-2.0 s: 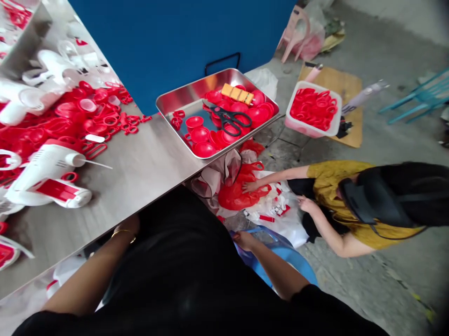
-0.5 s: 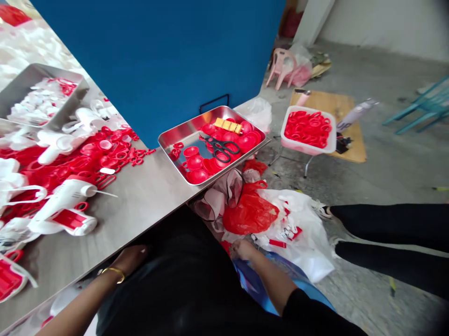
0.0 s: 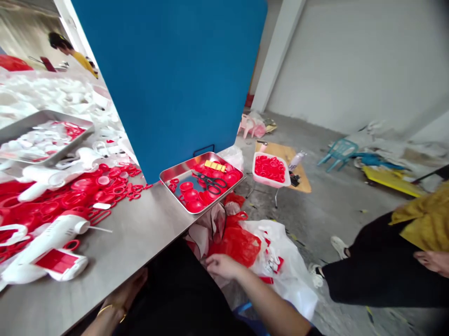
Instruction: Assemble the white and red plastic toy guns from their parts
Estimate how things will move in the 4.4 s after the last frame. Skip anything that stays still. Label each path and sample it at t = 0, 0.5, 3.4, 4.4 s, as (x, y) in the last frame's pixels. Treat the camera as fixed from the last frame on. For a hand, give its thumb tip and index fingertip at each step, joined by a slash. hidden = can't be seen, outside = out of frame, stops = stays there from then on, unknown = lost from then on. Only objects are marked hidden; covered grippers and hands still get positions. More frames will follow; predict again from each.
left hand: (151, 268)/(152, 273) (144, 296)/(148, 294) unknown
right hand: (208, 267)/(203, 262) (199, 280)/(197, 282) unknown

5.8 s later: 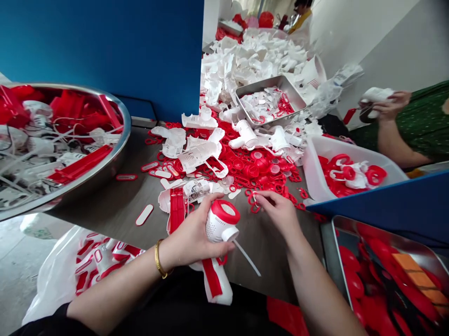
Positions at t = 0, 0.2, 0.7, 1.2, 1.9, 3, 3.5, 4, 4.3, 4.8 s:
white and red toy gun: (219, 238) (217, 229) (230, 243) (236, 237) (227, 241) (220, 231) stops
small red collar ring: (255, 200) (251, 256) (246, 245) (248, 238) (242, 232) hidden hidden hidden hidden (237, 232)
red oval trim frame: hidden hidden hidden hidden hidden (269, 205) (277, 230) (279, 244) (274, 240) (240, 288)
white oval label insert: hidden (257, 200) (257, 200) (257, 200) (257, 200) (289, 229) (278, 242) (264, 259) (255, 271) (240, 291)
left hand: (233, 247)/(224, 197) (231, 232)/(221, 187) (249, 258)/(240, 205) (253, 252)/(243, 205) (240, 236)/(229, 200) (271, 218)/(281, 219) (283, 236)/(295, 247) (287, 258)/(283, 267) (280, 249)/(277, 266) (248, 307)/(241, 313)
right hand: (257, 197)/(254, 197) (259, 255)/(254, 249) (250, 245)/(248, 215) (248, 240)/(249, 215) (258, 220)/(258, 220) (292, 222)/(295, 222) (283, 230)/(284, 230) (279, 245)/(278, 244) (274, 243)/(277, 245) (254, 306)/(252, 295)

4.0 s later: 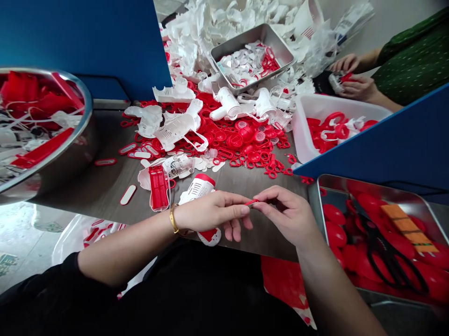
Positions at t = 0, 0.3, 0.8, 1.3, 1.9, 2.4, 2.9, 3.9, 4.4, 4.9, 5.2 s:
white and red toy gun: (197, 196) (197, 196) (197, 196) (213, 211) (204, 217) (213, 211) (215, 222) (229, 204) (189, 210) (219, 207) (227, 206)
small red collar ring: hidden hidden (210, 196) hidden hidden hidden hidden (212, 215) (174, 219) hidden hidden
red oval trim frame: (252, 202) (246, 198) (213, 243) (222, 210) (222, 210) (233, 210) (223, 223) hidden hidden hidden hidden
white oval label insert: (233, 215) (225, 226) (210, 245) (220, 210) (216, 209) (228, 210) (220, 222) hidden hidden hidden hidden
red-rimmed oval label plate: (128, 194) (128, 194) (128, 194) (128, 194) (128, 194) (128, 194) (128, 194) (160, 195) (181, 196) (226, 206) (237, 208)
left hand: (256, 212)/(256, 222) (251, 206)/(250, 221) (218, 257)/(215, 263) (215, 221)/(219, 192) (218, 201)/(214, 215) (225, 229)/(219, 204) (218, 221)/(221, 206) (141, 198)/(144, 192) (160, 196)/(161, 185) (222, 216)/(216, 185) (232, 212)/(219, 194)
right hand: (252, 203)/(253, 202) (247, 201)/(250, 202) (224, 255)/(223, 247) (228, 204)/(232, 207) (226, 194)/(231, 201) (232, 213)/(233, 211) (224, 217)/(227, 223) (227, 209)/(222, 188) (165, 187)/(175, 190) (234, 198)/(238, 204) (243, 201)/(249, 210)

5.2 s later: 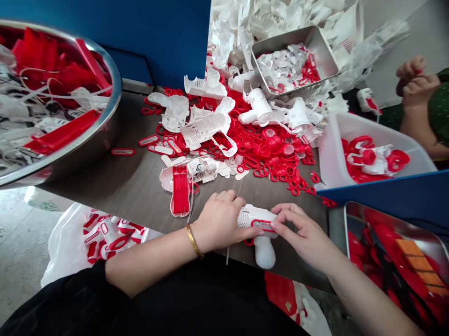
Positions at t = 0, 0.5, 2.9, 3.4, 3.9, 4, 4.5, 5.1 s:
white and red toy gun: (258, 225) (258, 224) (233, 218) (268, 248) (268, 257) (265, 259) (250, 232) (250, 223)
red-rimmed oval label plate: (264, 226) (263, 224) hidden (236, 245) hidden hidden hidden hidden
left hand: (264, 232)/(244, 207) (262, 228)/(242, 209) (234, 214)/(233, 201) (252, 262)/(252, 216) (258, 286)/(272, 227) (260, 286)/(272, 232) (259, 258)/(255, 213) (244, 242)/(246, 202)
right hand: (275, 222)/(278, 231) (268, 233)/(276, 222) (285, 224)/(277, 198) (292, 253)/(271, 211) (274, 266)/(270, 230) (273, 267)/(274, 240) (278, 231)/(268, 215) (276, 167)/(277, 155)

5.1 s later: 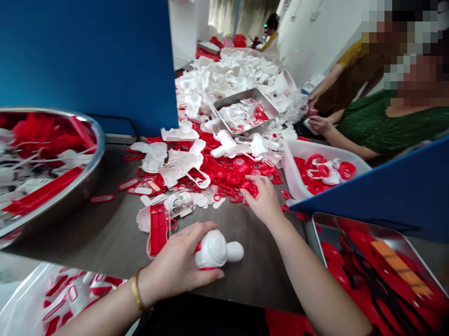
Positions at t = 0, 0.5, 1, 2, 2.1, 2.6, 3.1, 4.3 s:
white and red toy gun: (215, 250) (232, 265) (241, 277) (234, 274) (223, 276) (210, 256) (209, 290) (222, 228)
round red dome cap: hidden hidden (268, 279) (245, 261) (243, 262) (220, 229) (215, 332) hidden
left hand: (216, 273)/(214, 229) (232, 286)/(237, 241) (248, 315)/(251, 255) (248, 288)/(240, 241) (244, 280)/(237, 244) (221, 237)/(226, 220) (228, 248)/(228, 222) (253, 276)/(247, 248)
right hand: (241, 191)/(241, 181) (331, 251)/(324, 248) (296, 265)/(287, 266) (240, 233)/(228, 219) (231, 237)/(224, 219) (265, 252)/(253, 232) (245, 207)/(245, 207) (263, 237)/(257, 239)

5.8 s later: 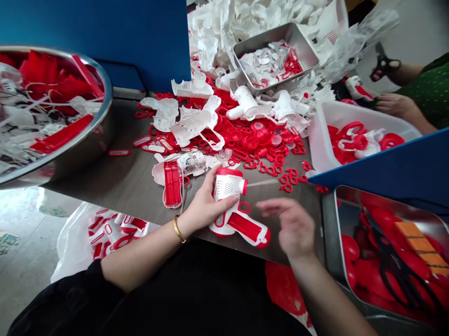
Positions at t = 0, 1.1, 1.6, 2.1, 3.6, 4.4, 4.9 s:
white and red toy gun: (230, 207) (146, 231) hidden hidden hidden hidden hidden
open toy gun half with mechanism: (177, 175) (177, 175) (177, 175) (177, 175) (223, 192) (220, 190) (226, 192)
round red dome cap: (222, 234) (135, 264) hidden hidden hidden hidden hidden
small red handle end cap: (265, 239) (102, 214) hidden hidden hidden hidden hidden
left hand: (241, 199)/(225, 164) (145, 216)/(181, 209) unknown
right hand: (282, 204)/(264, 198) (245, 217)/(245, 205) (236, 226)/(237, 208) (192, 210)/(190, 207) (247, 191)/(245, 187) (243, 183)/(239, 182) (253, 184)/(252, 182)

